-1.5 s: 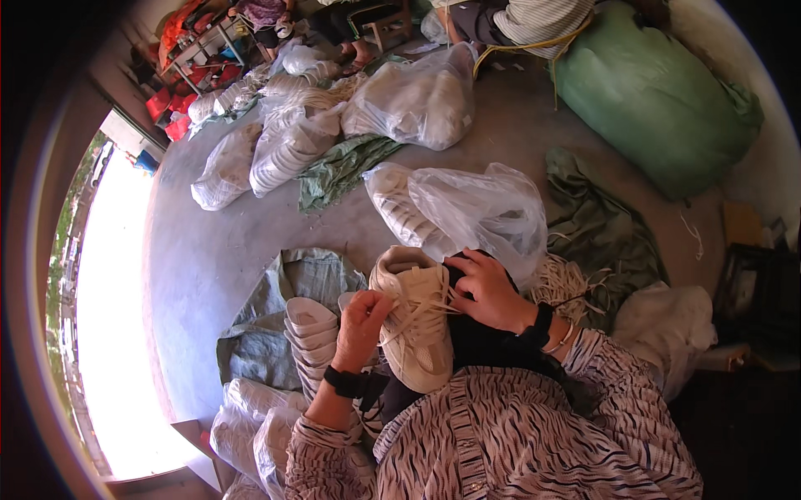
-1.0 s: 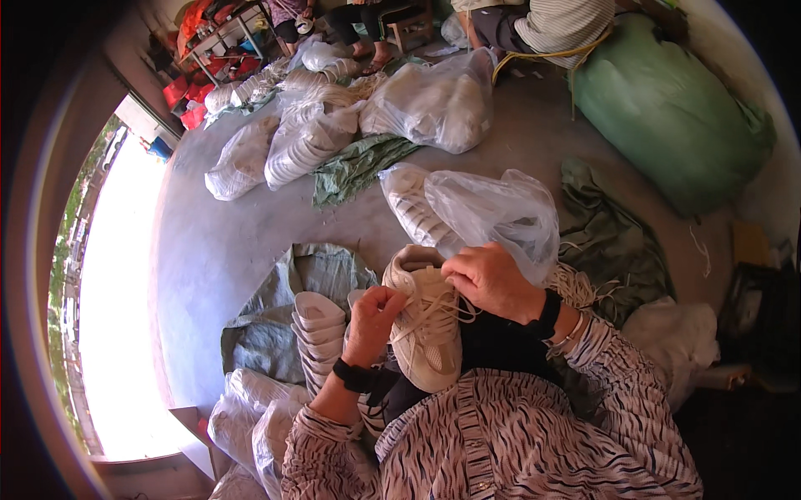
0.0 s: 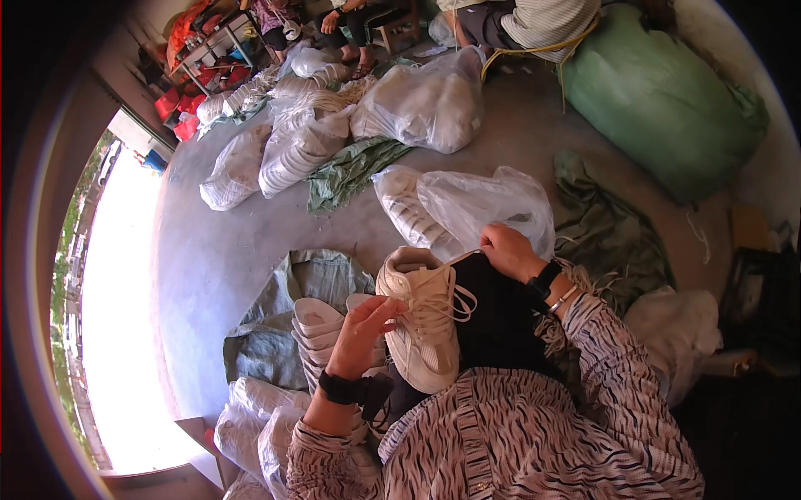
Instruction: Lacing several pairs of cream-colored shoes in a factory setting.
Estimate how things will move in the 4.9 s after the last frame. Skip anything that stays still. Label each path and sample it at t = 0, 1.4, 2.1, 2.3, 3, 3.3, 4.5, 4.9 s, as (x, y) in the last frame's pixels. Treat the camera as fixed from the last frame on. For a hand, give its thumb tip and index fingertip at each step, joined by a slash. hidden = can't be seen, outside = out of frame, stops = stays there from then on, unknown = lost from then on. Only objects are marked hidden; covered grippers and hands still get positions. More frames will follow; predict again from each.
laced cream shoe upper: (419, 320) (385, 345) (309, 241) (370, 292) (369, 307) (361, 305) (387, 262) (387, 262)
single cream shoelace: (441, 300) (382, 323) hidden hidden hidden hidden hidden hidden
left hand: (386, 301)/(399, 303) (356, 287)/(368, 269) (347, 264)/(339, 248) (394, 311)/(390, 309) (399, 334)/(383, 322) (392, 314)/(376, 306) (390, 310)/(387, 274) (414, 230)/(417, 231)
right hand: (482, 245)/(483, 245) (381, 266)/(373, 263) (420, 269)/(396, 239) (494, 290)/(482, 271) (495, 291)/(488, 273) (494, 294)/(486, 275) (455, 249)/(454, 241) (427, 275)/(414, 259)

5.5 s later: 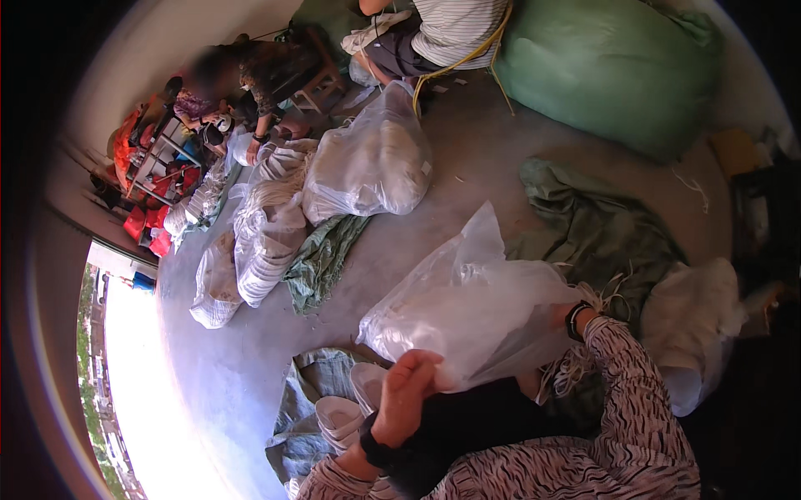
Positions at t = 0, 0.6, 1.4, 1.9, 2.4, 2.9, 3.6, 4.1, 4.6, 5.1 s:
clear plastic bag of shoe uppers: (463, 312) (429, 309) (426, 337) (447, 328) (447, 312) (464, 327) (469, 304) (465, 323) stops
cream shoe upper: hidden hidden hidden hidden hidden hidden hidden hidden (516, 316) (522, 255)
left hand: (425, 365)/(435, 360) (359, 356)/(362, 346) (377, 375)/(374, 363) (379, 350)/(389, 351) (395, 326)/(404, 327) (379, 327)/(392, 331) (436, 406)/(444, 394) (385, 435)/(384, 419) (411, 477)/(408, 466) (422, 468)/(413, 450)
right hand: (549, 328)/(552, 317) (439, 278)/(443, 286) (494, 318)/(493, 308) (502, 311)/(500, 304) (493, 299)/(497, 285) (563, 312)/(564, 306) (537, 327)/(543, 315) (512, 333)/(515, 321) (505, 329)/(514, 322) (555, 253)/(535, 252)

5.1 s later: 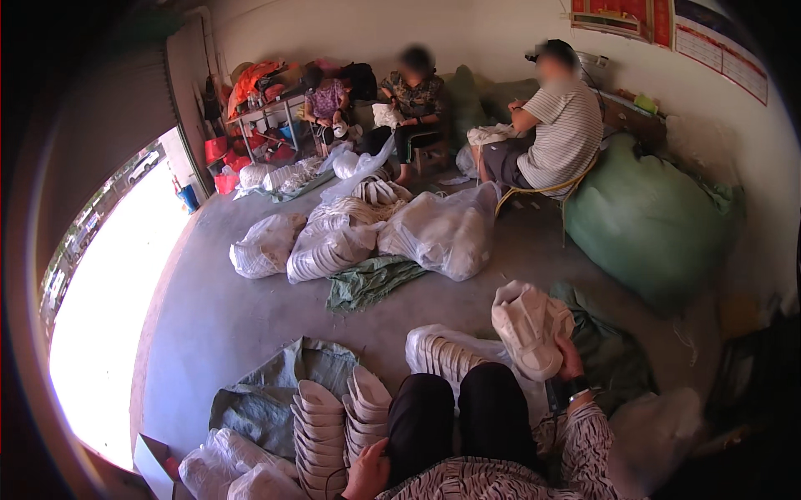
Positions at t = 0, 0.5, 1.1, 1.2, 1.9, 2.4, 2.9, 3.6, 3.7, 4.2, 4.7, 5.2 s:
cream shoe upper: (531, 329) (426, 404) (414, 397) (418, 395) (422, 395) (478, 353) (423, 406) (426, 413) (427, 413) (440, 416) stops
cream shoe upper: hidden hidden hidden hidden (433, 339) (418, 413) hidden hidden hidden hidden hidden hidden
left hand: (385, 458)/(386, 440) (399, 404)/(401, 373) (402, 367)/(411, 347) (405, 369)/(412, 345) (380, 384)/(392, 380) (391, 420)/(387, 403) (399, 437)/(386, 412) (431, 410)/(409, 354) unknown
right hand: (554, 333)/(540, 331) (469, 393)/(446, 385) (431, 351)/(430, 334) (423, 351)/(420, 333) (433, 352)/(422, 348) (486, 319)/(473, 311) (421, 359)/(417, 359) (438, 361)/(441, 349) (443, 372)/(444, 361) (461, 384)/(462, 373) (463, 381)/(461, 375) (468, 386)/(473, 383)

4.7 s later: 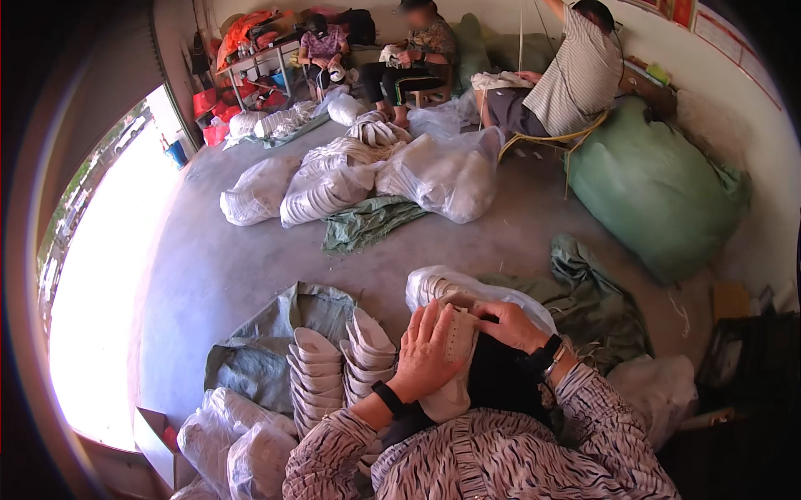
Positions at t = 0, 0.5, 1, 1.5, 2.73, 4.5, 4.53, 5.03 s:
cream shoe upper: (448, 357) (451, 358) (450, 353) (449, 350) (444, 349) (448, 342) stops
bunch of cream shoelaces: hidden hidden hidden hidden (538, 404) (675, 298) (677, 294) (530, 360)
left hand: (458, 358)/(447, 307) (452, 362)/(442, 308) (454, 384)/(438, 326) (449, 382)/(440, 325) (451, 406)/(461, 365) (445, 393)/(458, 356) (447, 393)/(459, 354) (522, 407)/(535, 329)
right hand: (477, 323)/(474, 316) (481, 329)/(486, 326) (473, 325)/(469, 305) (476, 329)/(470, 309) (532, 402)/(537, 402) (715, 283)/(700, 284) (711, 272)/(697, 272) (531, 395)/(507, 386)

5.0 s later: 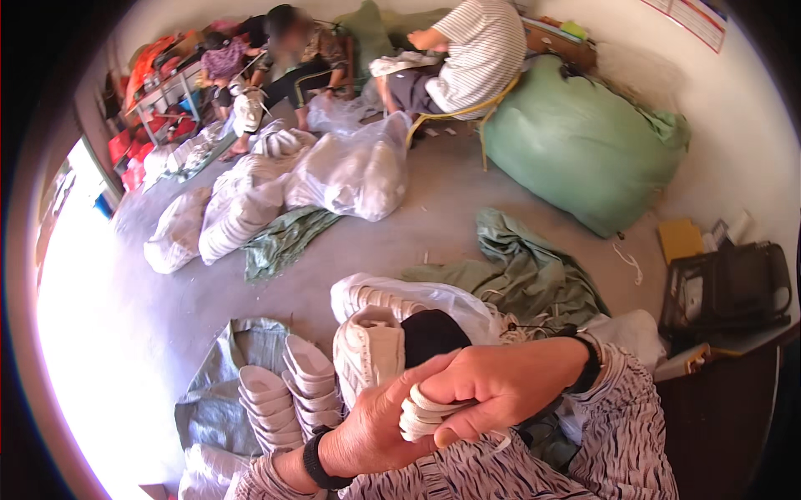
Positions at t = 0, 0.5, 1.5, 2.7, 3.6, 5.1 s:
bunch of cream shoelaces: (425, 412) (348, 442) (403, 442) (403, 430) stops
single cream shoelace: hidden hidden hidden (422, 390) (403, 397) (400, 380)
left hand: (448, 440)/(439, 358) (241, 451)/(247, 453) (354, 455)/(355, 449) (410, 400)/(409, 400) (382, 392)/(380, 389) (370, 385)/(343, 335)
right hand: (440, 444)/(415, 433) (454, 425)/(448, 416) (483, 400)/(476, 392) (420, 351)/(411, 348) (419, 392)/(414, 397) (406, 385)/(401, 382)

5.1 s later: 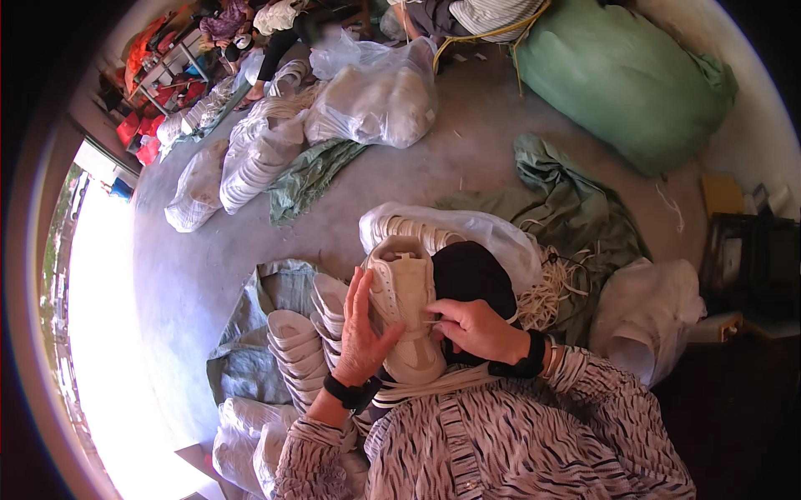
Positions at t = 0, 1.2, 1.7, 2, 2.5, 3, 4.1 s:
single cream shoelace: (432, 321) (425, 324) (417, 327) (410, 328) (415, 328) stops
left hand: (399, 327)/(369, 271) (400, 331)/(375, 285) (392, 342)/(405, 326) (394, 347)/(400, 336) (401, 336)/(398, 333) (412, 337)/(395, 348) (132, 411)/(131, 403)
right hand: (439, 326)/(434, 323) (425, 327)/(426, 321) (422, 329)/(426, 326) (414, 328)/(414, 328) (422, 327)/(420, 328) (424, 335)/(427, 334) (745, 295)/(743, 291)

